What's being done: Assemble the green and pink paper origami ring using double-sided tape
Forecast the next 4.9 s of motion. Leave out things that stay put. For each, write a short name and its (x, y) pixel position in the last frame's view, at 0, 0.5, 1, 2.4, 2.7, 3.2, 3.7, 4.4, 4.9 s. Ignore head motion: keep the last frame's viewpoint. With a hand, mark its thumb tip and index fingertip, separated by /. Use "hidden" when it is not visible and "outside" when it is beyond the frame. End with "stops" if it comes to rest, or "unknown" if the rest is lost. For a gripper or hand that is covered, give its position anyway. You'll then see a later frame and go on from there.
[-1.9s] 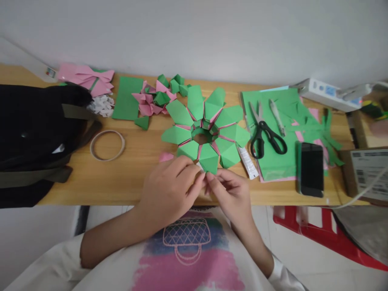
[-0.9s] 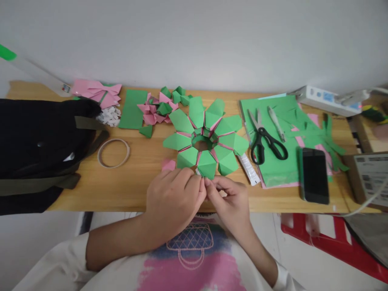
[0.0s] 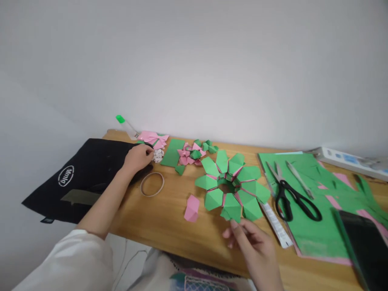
green and pink origami ring: (229, 184) (229, 183) (227, 183) (222, 182) stops
left hand: (151, 153)/(153, 155) (162, 155)/(159, 160) (201, 212)/(206, 217) (216, 217)/(223, 211) (226, 222)/(223, 208) (223, 214)/(225, 208) (221, 223)/(224, 227) (220, 219)/(225, 222) (213, 209)/(217, 213)
right hand: (229, 221)/(225, 237) (232, 221)/(231, 238) (239, 222)/(235, 214) (235, 221)/(232, 222) (233, 221)/(232, 221) (234, 222)/(232, 221) (234, 222)/(231, 221) (234, 223)/(230, 221) (232, 222)/(227, 220)

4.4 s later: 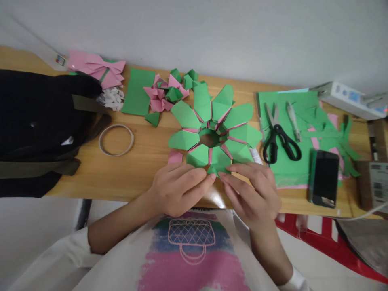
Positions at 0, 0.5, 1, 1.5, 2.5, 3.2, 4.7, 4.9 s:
green and pink origami ring: (213, 133) (211, 131) (206, 128) (208, 129) (212, 132) stops
folded pink paper unit: (175, 159) (176, 162) (177, 164) (179, 161) (192, 195) (181, 175) (184, 169) (184, 167)
left hand: (208, 178)/(214, 181) (200, 168)/(205, 171) (174, 158)/(179, 156) (175, 177)/(173, 159) (152, 224)/(176, 234) (172, 193)/(174, 172) (177, 179)/(176, 157) (176, 173)/(176, 152)
right hand: (224, 178)/(220, 178) (221, 178)/(217, 177) (200, 166)/(197, 162) (212, 167)/(204, 169) (191, 206)/(195, 220) (200, 201)/(200, 207) (214, 190)/(212, 192) (219, 175)/(218, 166)

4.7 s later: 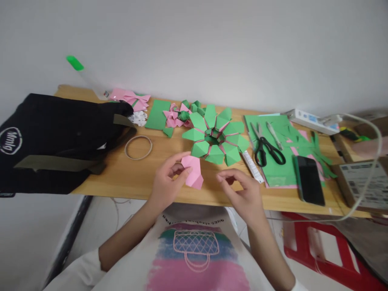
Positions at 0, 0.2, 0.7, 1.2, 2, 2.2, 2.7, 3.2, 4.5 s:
folded pink paper unit: (192, 171) (192, 168) (196, 160) (200, 158) (200, 160) (200, 160) (200, 159) (200, 159) (203, 162)
left hand: (191, 168)/(189, 154) (191, 164)/(190, 150) (193, 159)/(193, 143) (195, 158)/(200, 157) (195, 161)/(199, 159) (194, 161)/(199, 159) (197, 160)/(201, 159) (196, 161)/(200, 159) (195, 164)/(202, 160)
right hand: (220, 176)/(218, 178) (222, 166)/(221, 158) (217, 159)/(214, 155) (218, 158)/(216, 156) (218, 158)/(214, 156) (218, 157)/(214, 156) (219, 159)/(214, 156) (219, 159)/(214, 156) (220, 161)/(213, 152)

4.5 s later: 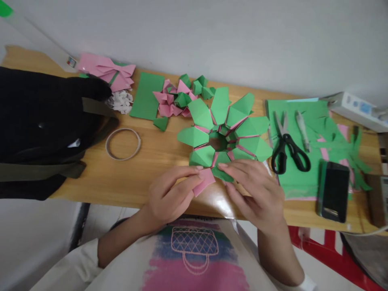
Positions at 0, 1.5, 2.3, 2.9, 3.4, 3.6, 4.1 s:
green and pink origami ring: (223, 137) (229, 139) (235, 141) stops
folded pink paper unit: (203, 181) (208, 179) (211, 177) (209, 176) (210, 175) stops
left hand: (193, 179)/(203, 181) (212, 182)/(218, 175) (215, 185)/(220, 180) (210, 184)/(220, 181) (211, 184)/(220, 179) (211, 185)/(222, 180) (211, 181)/(221, 175)
right hand: (228, 180)/(219, 170) (227, 181)/(222, 183) (229, 179)/(222, 182) (229, 179)/(221, 182) (230, 178)/(224, 182) (227, 177)/(223, 180) (227, 178)/(223, 179)

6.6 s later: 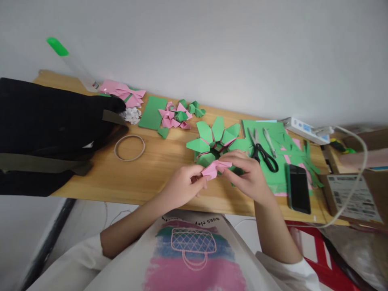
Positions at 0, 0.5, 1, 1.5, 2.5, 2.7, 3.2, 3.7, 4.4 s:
green and pink origami ring: (219, 149) (225, 150) (218, 151) (214, 148) (210, 149) stops
folded pink paper unit: (215, 169) (222, 177) (213, 179) (207, 170) (200, 174) stops
left hand: (211, 177)/(207, 186) (205, 174)/(207, 176) (205, 168)/(206, 167) (200, 163)/(203, 159) (190, 173)/(197, 169) (191, 172)/(197, 170) stops
right hand: (218, 168)/(214, 165) (226, 175)/(222, 175) (218, 176)/(211, 179) (215, 174)/(208, 170) (207, 176)/(195, 169) (207, 176)/(195, 170) (208, 175)/(194, 168) (207, 176)/(192, 167) (207, 175)/(203, 152)

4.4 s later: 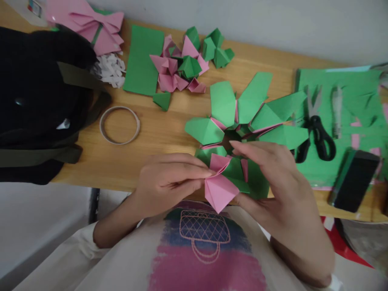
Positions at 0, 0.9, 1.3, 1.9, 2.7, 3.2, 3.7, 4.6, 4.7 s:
green and pink origami ring: (239, 141) (241, 140) (240, 140) (241, 140) (243, 147) (243, 149) (244, 150) (254, 149) (255, 147)
folded pink paper unit: (220, 184) (223, 185) (221, 184) (224, 185) (227, 190) (229, 196) (230, 199) (265, 182) (271, 181)
left hand: (204, 174)/(218, 179) (205, 172)/(219, 175) (209, 176)/(223, 178) (209, 173)/(221, 176) (211, 178)/(220, 185) (213, 183)/(227, 184) (211, 185)/(228, 191) (240, 198)/(228, 179) (230, 187)/(223, 172)
right hand: (230, 181)/(229, 149) (235, 184)/(226, 178) (233, 183)/(221, 177) (234, 181)/(237, 171) (245, 189)/(237, 189) (247, 194)/(241, 198) (250, 197)/(237, 198) (273, 182)/(266, 182) (278, 180)/(274, 181)

